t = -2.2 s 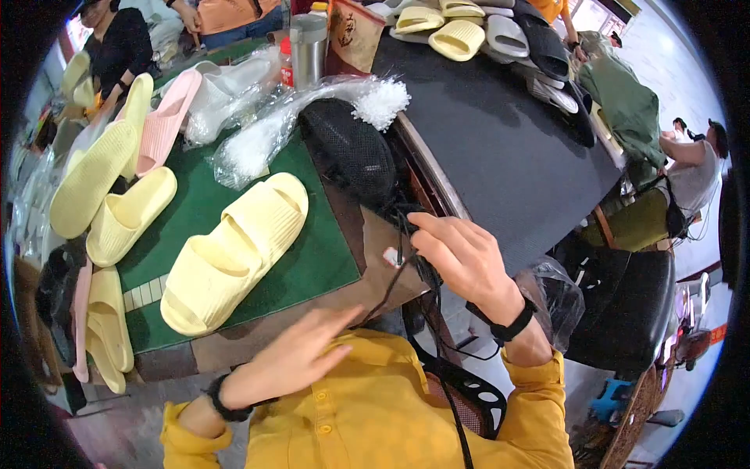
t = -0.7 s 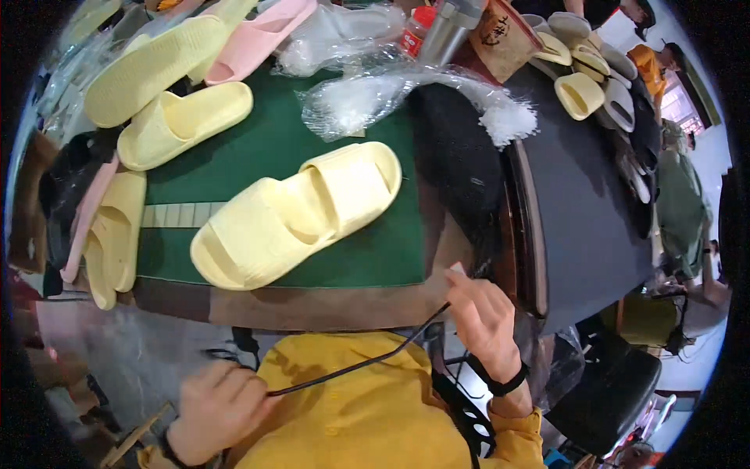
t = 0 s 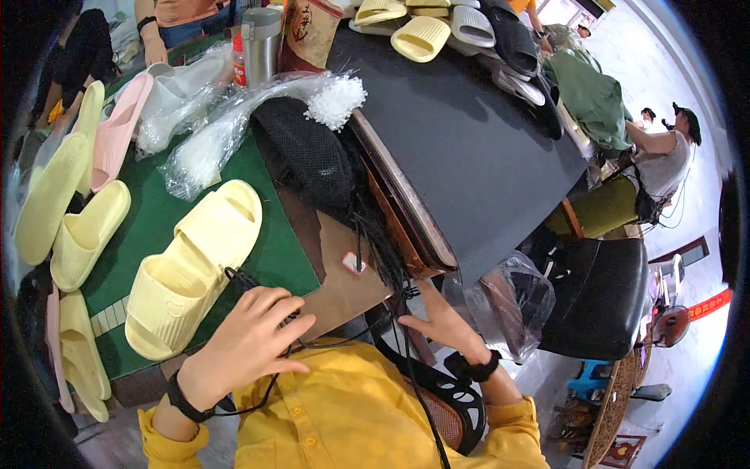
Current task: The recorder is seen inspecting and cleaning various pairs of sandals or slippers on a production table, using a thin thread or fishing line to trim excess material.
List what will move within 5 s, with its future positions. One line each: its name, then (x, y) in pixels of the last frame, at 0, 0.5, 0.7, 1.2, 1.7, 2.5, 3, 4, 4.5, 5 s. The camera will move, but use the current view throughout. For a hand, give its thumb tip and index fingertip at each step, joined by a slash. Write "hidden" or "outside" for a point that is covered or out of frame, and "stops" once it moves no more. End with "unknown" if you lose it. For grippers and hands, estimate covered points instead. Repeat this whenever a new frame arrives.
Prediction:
pale yellow slipper: (171, 299) (171, 299) (171, 299) (171, 299) (168, 299) (141, 277) (154, 258) (132, 286) (163, 283) (212, 291)
pale yellow slipper: (219, 231) (219, 231) (219, 231) (219, 231) (206, 234) (197, 304) (197, 304) (229, 297) (242, 287) (251, 274)
black cable: (352, 335) (364, 315) (372, 314) (339, 344) (301, 345) (353, 352) (364, 363) (356, 358) stops
left hand: (301, 360)/(305, 323) (324, 322)/(324, 317) (333, 344)/(337, 340) (304, 357)/(318, 332) (199, 333)/(158, 287) (140, 318)/(124, 276) (163, 312)/(140, 268) (97, 299)/(88, 234) (150, 315)/(119, 268) (203, 334)/(166, 282)
right hand: (402, 316)/(417, 279) (421, 295)/(422, 297) (401, 302)/(406, 298) (428, 319)/(417, 301) (227, 227)/(220, 192) (376, 335)/(369, 329) (384, 357)/(376, 338) (286, 314)/(252, 310) (280, 294)/(267, 279) (296, 225)/(273, 218)

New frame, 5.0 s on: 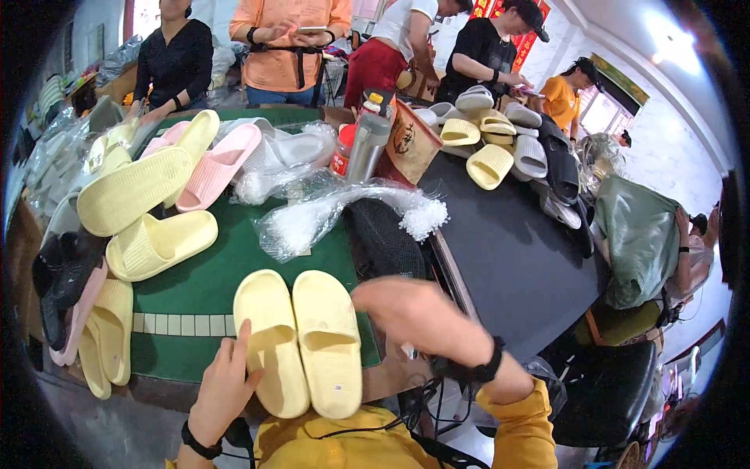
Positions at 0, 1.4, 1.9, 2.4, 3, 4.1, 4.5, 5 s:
thin clear plastic tie: hidden hidden hidden hidden hidden (421, 419) (393, 392) (317, 389)
left hand: (259, 373)/(242, 320) (317, 248)/(326, 228) (315, 249)/(325, 227) (317, 248)/(326, 228) (318, 249)/(327, 228) (327, 419)/(332, 410) (313, 447)/(305, 444) (297, 428)/(286, 429)
right hand: (382, 310)/(366, 301) (581, 233)/(576, 237) unknown

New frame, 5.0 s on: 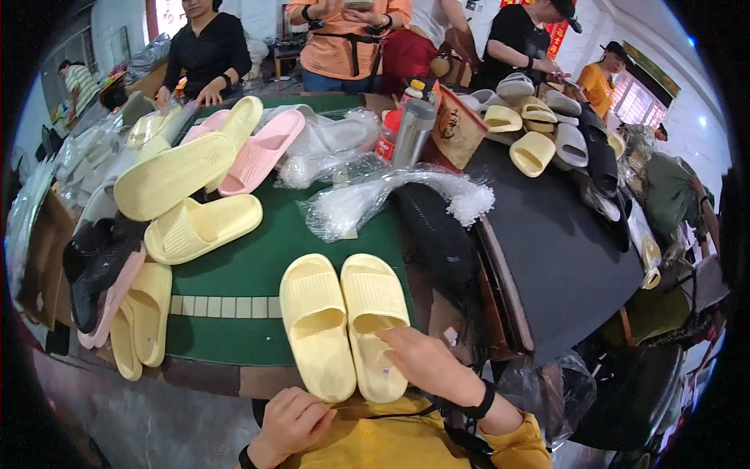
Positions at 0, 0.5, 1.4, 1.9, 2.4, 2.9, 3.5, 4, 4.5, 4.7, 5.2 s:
pale yellow slipper: (316, 326) (316, 326) (316, 326) (316, 326) (312, 315) (314, 317) (319, 341) stops
thin clear plastic tie: (357, 373) hidden hidden (349, 332) (358, 258) (301, 271) (308, 269) (322, 260) (323, 261) stops
left hand: (334, 412)/(323, 414) (322, 382)/(315, 383) (330, 361)/(324, 362) (335, 352)/(330, 350) (347, 343)/(333, 318) (363, 335)/(337, 318) (308, 277)/(307, 253) (314, 266)/(315, 266) (318, 267)/(320, 267) stops
right hand: (389, 358)/(383, 335) (494, 306)/(487, 284) (475, 374)/(466, 360) (396, 305)/(392, 289) (380, 252)/(376, 246) (303, 271)/(312, 267) (317, 268)/(316, 263) (337, 250)/(335, 227) (331, 257)/(332, 252) (330, 260)/(333, 256) (327, 268)/(331, 263)

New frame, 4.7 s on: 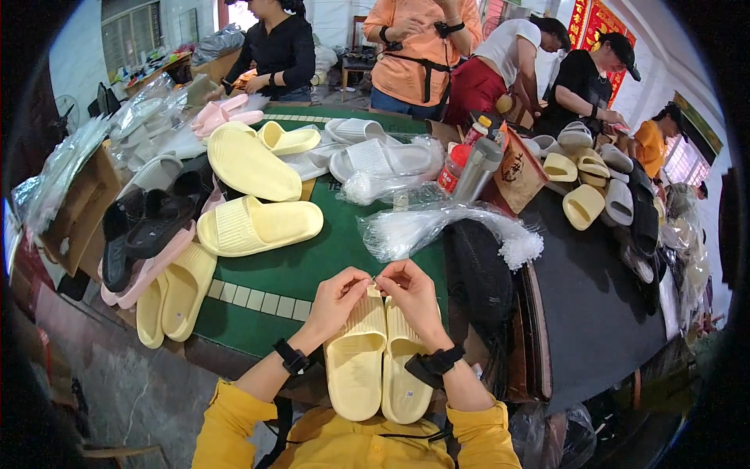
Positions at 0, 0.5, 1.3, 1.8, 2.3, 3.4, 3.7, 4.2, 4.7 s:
pale yellow slipper: (355, 354) (355, 354) (349, 358) (347, 320) (119, 206) (134, 185) stops
pale yellow slipper: (407, 356) (407, 356) (407, 356) (441, 300) (224, 170) (177, 173) stops
thin clear plastic tie: (374, 279) (372, 283) (393, 270) hidden hidden hidden hidden hidden hidden
left hand: (366, 283)/(368, 283) (367, 285)/(371, 283) (370, 317)/(372, 296) (395, 373)/(393, 357) (205, 244)/(182, 222) (210, 239)/(214, 216) (340, 354)/(357, 333) (357, 351)/(372, 338) (363, 346)/(370, 336)
right hand: (380, 279)/(383, 276) (376, 286)/(380, 282) (410, 267)/(416, 269) (382, 314)/(391, 313) (418, 305)/(405, 294) (698, 340)/(694, 337) unknown

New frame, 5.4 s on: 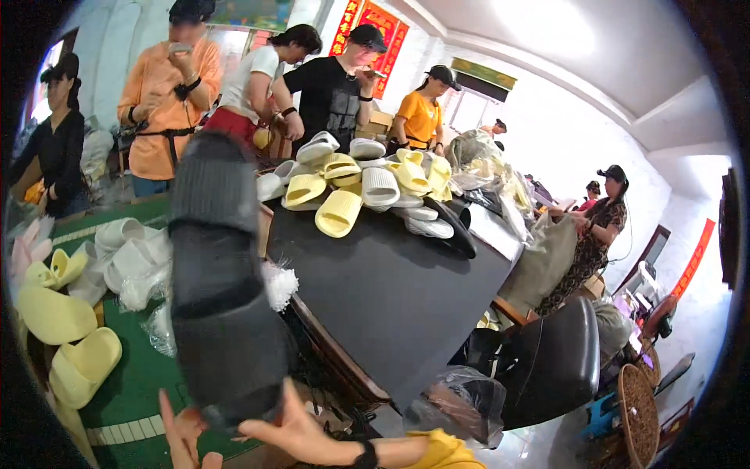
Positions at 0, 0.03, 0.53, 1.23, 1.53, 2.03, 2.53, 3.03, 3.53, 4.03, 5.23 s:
black slipper: (231, 352) (213, 357) (163, 421) (213, 460) (159, 464) (166, 453) (179, 430) (185, 433) stops
black slipper: (214, 211) (197, 215) (170, 306) (206, 346) (209, 421) (220, 431) (209, 418) stops
thin clear plastic tie: hidden hidden hidden hidden hidden hidden hidden (282, 264) (310, 249) hidden (220, 450)
left hand: (206, 446)/(184, 405) (197, 446)/(170, 401) (141, 459)/(120, 420) outside/(161, 454) (107, 415)/(87, 380) outside/(142, 451) (195, 461)/(147, 422) (187, 371)/(184, 340) (206, 343)/(205, 324) (204, 346)/(207, 329) outside
right hand: (250, 405)/(268, 362) (230, 414)/(250, 368) (251, 389)/(266, 329) (270, 342)/(286, 295) (249, 396)/(226, 357) (266, 431)/(240, 388) (275, 407)/(252, 365) (298, 272)/(297, 264) (358, 230)/(356, 232) (568, 267)/(563, 252) (280, 417)/(274, 422)

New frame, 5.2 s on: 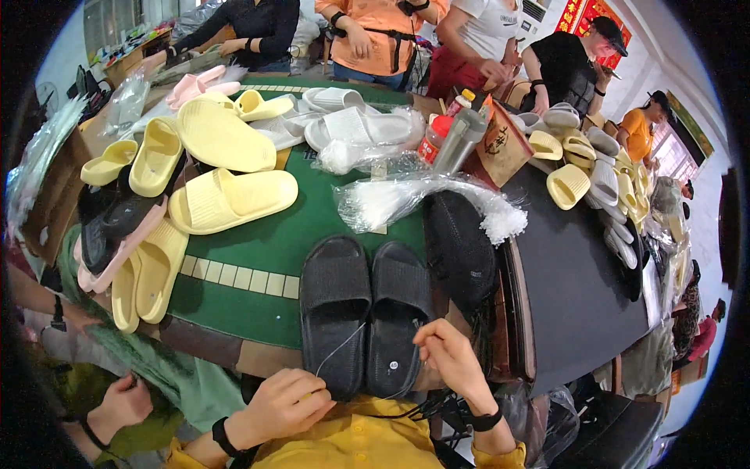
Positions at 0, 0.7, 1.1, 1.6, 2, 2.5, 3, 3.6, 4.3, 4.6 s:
thin clear plastic tie: (346, 342) (365, 335) (368, 323) (402, 246) (355, 245) (338, 249) (346, 232) (360, 243) (368, 246) (367, 246)
left hand: (332, 405)/(326, 398) (335, 363)/(328, 363) (346, 334)/(345, 330) (350, 334)/(349, 325) (371, 342)/(351, 305) (378, 343)/(356, 307) (364, 336)/(353, 308) (357, 246)/(360, 245) (361, 250)/(364, 251) (361, 252)/(363, 251)
right hand: (429, 341)/(420, 343) (387, 348)/(395, 309) (436, 301)/(433, 291) (408, 247)/(412, 243) (362, 246)/(364, 242) (343, 253)/(343, 249) (353, 233)/(352, 231) (367, 243)/(367, 244) (374, 246)/(377, 241) (374, 248)/(377, 243)

